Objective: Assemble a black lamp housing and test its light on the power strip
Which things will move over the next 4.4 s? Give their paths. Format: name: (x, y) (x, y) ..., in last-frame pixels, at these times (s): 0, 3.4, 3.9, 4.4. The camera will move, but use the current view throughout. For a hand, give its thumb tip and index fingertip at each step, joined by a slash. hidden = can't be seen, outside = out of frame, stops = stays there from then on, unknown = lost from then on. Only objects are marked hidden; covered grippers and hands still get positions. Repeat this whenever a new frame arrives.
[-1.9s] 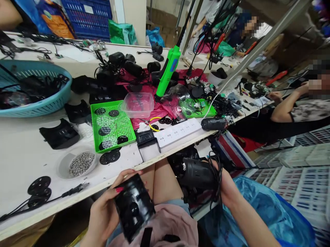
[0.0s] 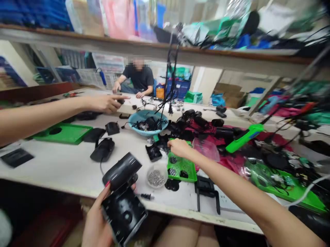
black housing half shell: (124, 214) (170, 182) (130, 202) (152, 196)
black rounded housing cover: (122, 172) (201, 170) stops
left hand: (117, 187)/(126, 180) (181, 194)/(174, 184) (132, 195)/(133, 191) (154, 192)/(154, 188)

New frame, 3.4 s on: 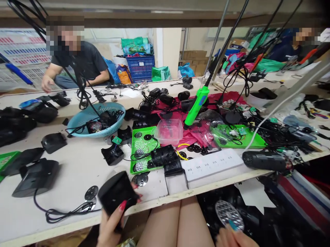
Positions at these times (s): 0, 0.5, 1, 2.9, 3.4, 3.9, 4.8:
black housing half shell: (118, 193) (62, 246) (101, 218) outside hidden hidden hidden
left hand: (131, 203)/(128, 190) (58, 241)/(73, 224) (97, 216)/(109, 203) (211, 229)/(209, 217) outside/(214, 243) (99, 198)/(132, 187) (96, 165)/(96, 162)

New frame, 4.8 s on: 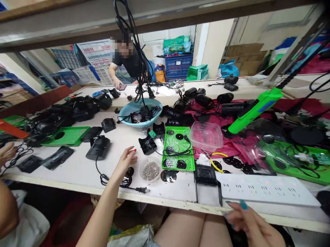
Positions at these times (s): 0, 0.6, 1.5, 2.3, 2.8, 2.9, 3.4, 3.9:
LED circuit module with black cord: (153, 135) (151, 137) (153, 127) (179, 196) outside outside (234, 231) (223, 232)
clear honeycomb lens disc: hidden hidden hidden hidden (139, 144) (138, 143) (171, 173) (213, 216)
black ribbed housing half: (147, 145) (144, 148) (133, 155) stops
left hand: (137, 149)/(135, 147) (139, 147)/(136, 141) (127, 152)/(129, 148) (136, 141)/(133, 137) (142, 142)/(137, 140) (142, 140)/(138, 138) (169, 168)/(166, 164) (206, 217)/(210, 210)

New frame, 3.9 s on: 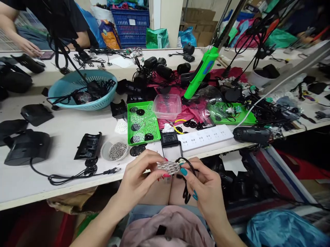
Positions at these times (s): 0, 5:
clear honeycomb lens disc: (169, 167) (226, 171)
black ribbed housing half: (119, 109) (121, 123)
left hand: (164, 171)/(166, 164) (118, 124)/(120, 118)
right hand: (183, 169)/(182, 168) (230, 178)/(230, 182)

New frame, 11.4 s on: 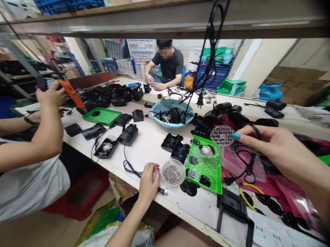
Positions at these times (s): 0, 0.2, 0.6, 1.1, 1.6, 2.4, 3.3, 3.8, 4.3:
LED circuit module with black cord: (207, 151) (202, 146) (198, 146) stops
clear honeycomb lens disc: (223, 135) (216, 151) hidden hidden hidden hidden hidden hidden hidden
open black lamp housing with wired LED: (107, 147) (107, 147) (107, 147) (106, 144) (111, 107) outside outside (260, 246) (247, 235)
left hand: (158, 169)/(161, 168) (157, 171)/(161, 171) (133, 162)/(127, 154) (111, 150)/(92, 142) (111, 140)/(47, 87) (248, 212)/(253, 221) outside/(233, 208) unknown
right hand: (240, 138)/(239, 142) (223, 144)/(225, 149) (217, 156)/(217, 144) unknown

